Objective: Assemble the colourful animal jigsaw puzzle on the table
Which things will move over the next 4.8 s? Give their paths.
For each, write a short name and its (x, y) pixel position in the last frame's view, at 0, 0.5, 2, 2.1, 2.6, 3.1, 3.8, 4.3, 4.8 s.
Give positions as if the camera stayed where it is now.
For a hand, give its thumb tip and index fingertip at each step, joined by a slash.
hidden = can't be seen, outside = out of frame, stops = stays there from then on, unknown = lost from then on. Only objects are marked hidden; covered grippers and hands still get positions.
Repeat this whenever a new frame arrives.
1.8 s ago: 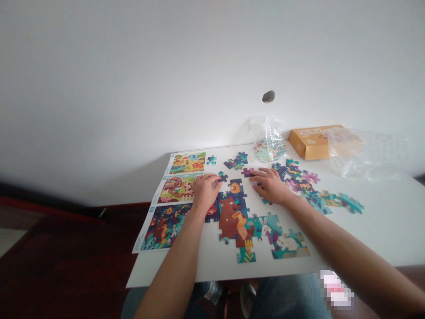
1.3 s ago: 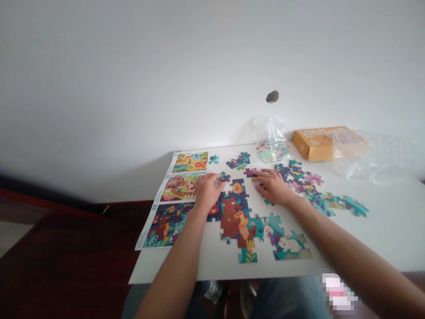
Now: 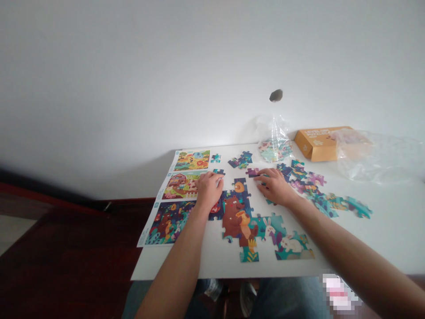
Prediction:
purple, blue and green puzzle piece: (242, 162) (242, 162) (242, 162) (242, 162) (240, 162) (238, 162) (265, 192) (272, 198) (289, 218)
left hand: (220, 180)/(224, 178) (224, 182)/(227, 179) (262, 204)/(262, 195) (262, 204)/(262, 194) (257, 203)/(261, 198) (253, 198)/(257, 195) (260, 198)/(257, 198) (251, 193)/(250, 199) (251, 194)/(250, 199)
right hand: (259, 185)/(254, 180) (261, 183)/(255, 179) (253, 167)/(250, 163) (250, 165)/(248, 160) (233, 162)/(237, 156) (234, 164)/(239, 158) (263, 188)/(259, 186) (276, 195)/(273, 193) (290, 219)/(288, 212)

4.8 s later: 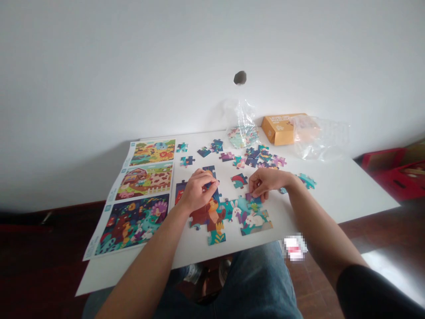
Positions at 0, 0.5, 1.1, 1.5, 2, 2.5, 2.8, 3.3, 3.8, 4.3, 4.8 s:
purple, blue and green puzzle piece: (254, 199) (249, 195) (250, 194) (255, 190) (220, 177) (215, 173) (216, 173) (215, 174) (215, 176) (222, 177) (240, 175)
navy puzzle piece with orange stripes: hidden hidden hidden hidden hidden hidden hidden (265, 168) (247, 171) (229, 184) (204, 167)
left hand: (218, 182)/(218, 187) (218, 184)/(219, 188) (231, 205)/(233, 199) (230, 211)/(231, 207) (217, 180)/(218, 171) (211, 175)/(209, 169) (211, 175)/(209, 170) (212, 176)/(212, 170) (214, 177)/(220, 173) (226, 184)/(223, 185) (204, 168)/(204, 175)
right hand: (253, 201)/(253, 195) (252, 193)/(252, 190) (249, 190)/(251, 190) (254, 186)/(255, 185) (231, 172)/(232, 170) (234, 172)/(231, 172) (249, 161)/(248, 159) (264, 165)/(275, 161) (243, 165)/(250, 162) (227, 169)/(229, 174) (241, 162)/(246, 174)

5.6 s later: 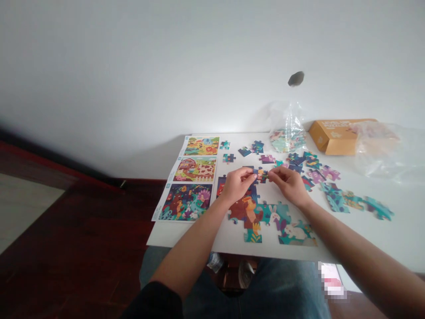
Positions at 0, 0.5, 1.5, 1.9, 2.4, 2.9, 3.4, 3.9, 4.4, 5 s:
left hand: (256, 176)/(256, 175) (255, 173)/(255, 175) (238, 167)/(242, 165) (239, 167)/(243, 166) (240, 170)/(245, 170) (239, 170)/(246, 170) (239, 173)/(247, 172) (241, 174)/(249, 174) (242, 175)/(251, 176) (254, 184)/(258, 180)
right hand: (268, 174)/(268, 177) (263, 170)/(259, 162) (269, 174)/(266, 175) (267, 176)/(266, 177) (265, 188)/(263, 175) (265, 186)/(264, 177) (261, 190)/(262, 177) (261, 185)/(259, 175) (263, 184)/(259, 174) (270, 180)/(266, 179)

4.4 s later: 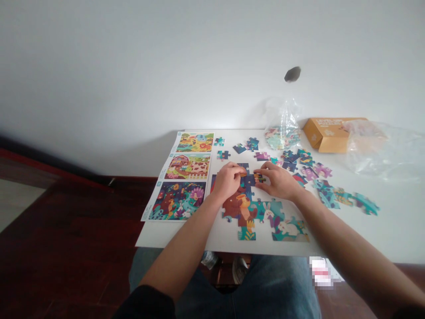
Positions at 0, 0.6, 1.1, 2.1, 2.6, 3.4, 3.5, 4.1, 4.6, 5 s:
left hand: (237, 173)/(246, 174) (249, 182)/(253, 178) (248, 182)/(253, 178) (246, 179)/(252, 177) (246, 179)/(251, 177) (246, 179)/(251, 177) (246, 179)/(251, 177) (243, 174)/(248, 175) (232, 170)/(232, 163) (232, 170)/(233, 163)
right hand: (257, 182)/(254, 172) (265, 178)/(261, 176) (271, 170)/(269, 167) (269, 166)/(280, 156) (268, 166)/(277, 156) (271, 166)/(274, 155) (272, 166)/(275, 155) (268, 168)/(263, 156) (270, 167)/(266, 158) (289, 158)/(286, 152)

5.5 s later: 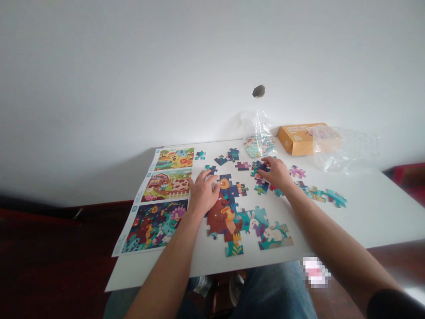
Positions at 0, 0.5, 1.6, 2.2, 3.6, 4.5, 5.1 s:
dark puzzle piece with yellow and green leaves: (272, 161) (272, 161) (274, 161) (260, 162) (251, 162) (249, 171) hidden
dark blue and purple puzzle piece: hidden hidden hidden hidden (260, 169) (265, 158) (233, 181)
left hand: (217, 184)/(218, 178) (216, 183)/(219, 178) (216, 183)/(218, 177) (217, 183)/(218, 177) (216, 183)/(218, 177) (217, 183)/(218, 178) (233, 187)/(233, 180)
right hand: (261, 171)/(262, 161) (281, 159)/(278, 155) (272, 167)/(274, 157) (262, 166)/(264, 157) (257, 170)/(258, 160) (273, 154)/(271, 153) (242, 176)/(238, 177)

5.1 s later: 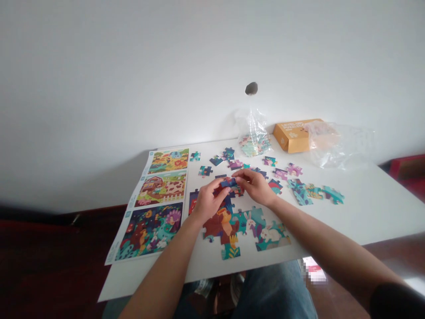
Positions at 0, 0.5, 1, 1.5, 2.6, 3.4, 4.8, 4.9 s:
dark blue and purple puzzle piece: (228, 182) (229, 183) (227, 180) (228, 180) (231, 188) (238, 191) (239, 200) (238, 199)
left hand: (228, 188)/(228, 180) (229, 188)/(229, 185) (223, 183)/(224, 178) (223, 183)/(226, 187) (225, 184)/(224, 194) (231, 190)/(233, 191) (232, 193)/(236, 193) (232, 193)/(236, 193)
right hand: (237, 177)/(234, 178) (247, 174)/(243, 172) (240, 177)/(241, 182) (237, 178)/(239, 182) (234, 191)/(245, 198) (244, 188)/(249, 192) (245, 195)/(251, 199) (245, 194)/(252, 198)

